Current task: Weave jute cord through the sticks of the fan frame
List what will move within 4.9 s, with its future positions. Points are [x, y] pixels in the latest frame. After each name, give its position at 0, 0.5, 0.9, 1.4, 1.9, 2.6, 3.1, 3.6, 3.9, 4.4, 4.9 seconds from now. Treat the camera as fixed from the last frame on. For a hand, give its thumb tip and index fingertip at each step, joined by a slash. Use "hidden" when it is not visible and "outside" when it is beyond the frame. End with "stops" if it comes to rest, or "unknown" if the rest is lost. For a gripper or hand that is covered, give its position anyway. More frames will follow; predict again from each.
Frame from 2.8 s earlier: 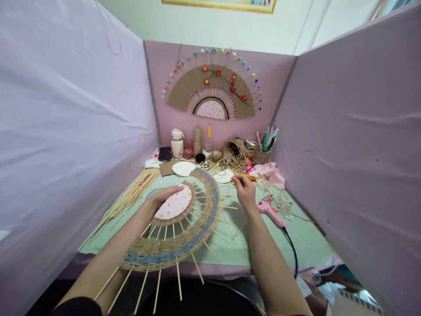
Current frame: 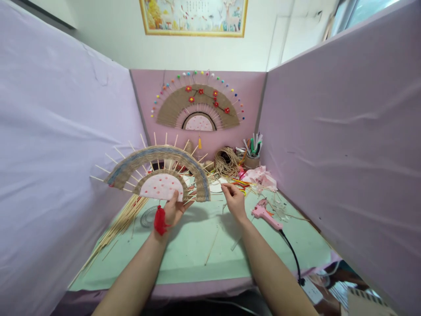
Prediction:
woven semicircular fan frame: [160, 174] [171, 176] [170, 176] [175, 173] [175, 178] [174, 178] [173, 178] [173, 179] [174, 179] stops
jute cord strand: [220, 184] [233, 185] [227, 187] [223, 186] [218, 192] [218, 193] [220, 191] [210, 199] [211, 199] [219, 196] [217, 198]
right hand: [223, 186]/[221, 186] [239, 180]/[234, 183] [234, 181]/[227, 187] [229, 187]/[222, 188] [223, 189]/[213, 192] [223, 189]/[221, 201] [225, 189]/[226, 198] [210, 202]/[209, 204] [212, 202]/[210, 203] [220, 194]/[226, 203] [219, 196]/[223, 201]

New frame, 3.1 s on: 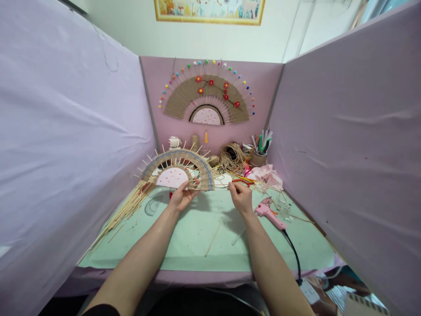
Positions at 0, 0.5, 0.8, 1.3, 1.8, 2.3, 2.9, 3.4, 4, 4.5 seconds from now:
woven semicircular fan frame: [178, 169] [177, 170] [179, 171] [181, 171] [182, 170] [184, 171] [189, 174] [189, 175] [192, 177] [195, 179]
jute cord strand: [225, 185] [214, 192] [214, 193] [224, 190] [222, 192] [222, 191] [220, 191] [228, 186] [224, 191] [225, 188]
left hand: [189, 182]/[194, 176] [189, 181]/[194, 176] [187, 181]/[193, 176] [188, 181]/[194, 178] [189, 183]/[193, 180] [187, 182]/[191, 181] [192, 185]/[196, 184] [190, 185]/[192, 183] [188, 183]/[193, 184] [191, 184]/[197, 184]
right hand: [230, 184]/[230, 193] [214, 195]/[212, 197] [216, 195]/[213, 197] [224, 188]/[230, 197] [223, 190]/[227, 195] [224, 190]/[225, 194] [221, 191]/[222, 195] [232, 186]/[231, 187] [226, 189]/[225, 193] [227, 187]/[226, 191]

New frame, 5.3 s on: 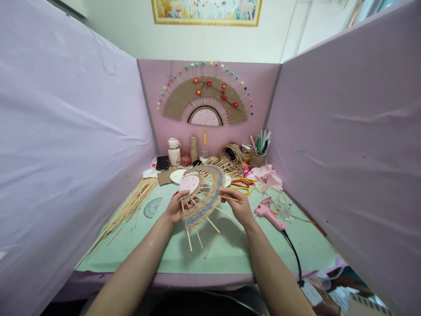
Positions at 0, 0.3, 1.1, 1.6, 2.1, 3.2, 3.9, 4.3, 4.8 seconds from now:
woven semicircular fan frame: [199, 191] [195, 200] [188, 197] [170, 174] [199, 227] [207, 251] stops
jute cord strand: [220, 193] [210, 201] hidden hidden hidden [200, 193] [203, 195] [206, 196] [207, 197]
left hand: [191, 191]/[199, 192] [185, 199]/[193, 200] [188, 206]/[187, 214] [184, 207]/[186, 206] unknown
right hand: [222, 195]/[219, 192] [217, 201]/[209, 201] [176, 194]/[172, 199] [157, 151]/[153, 158] [181, 160]/[184, 167] [201, 194]/[202, 198] [209, 194]/[206, 195] [212, 195]/[210, 195] [213, 196]/[211, 197]

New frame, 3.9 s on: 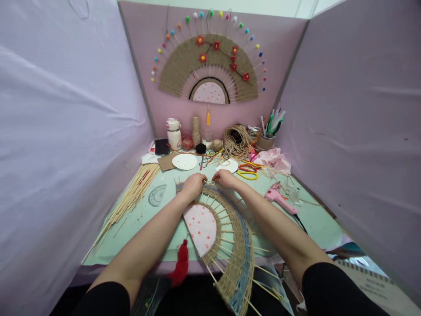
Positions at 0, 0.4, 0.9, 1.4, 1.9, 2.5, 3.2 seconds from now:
jute cord strand: [210, 181] [213, 181] [214, 183] [215, 182] [242, 197] [257, 216] [269, 271]
right hand: [216, 180]/[212, 180] [219, 180]/[217, 180] [220, 181]/[218, 182] [221, 180]/[220, 182] [250, 193]/[247, 195] [265, 213]/[260, 216] [277, 276]/[270, 284]

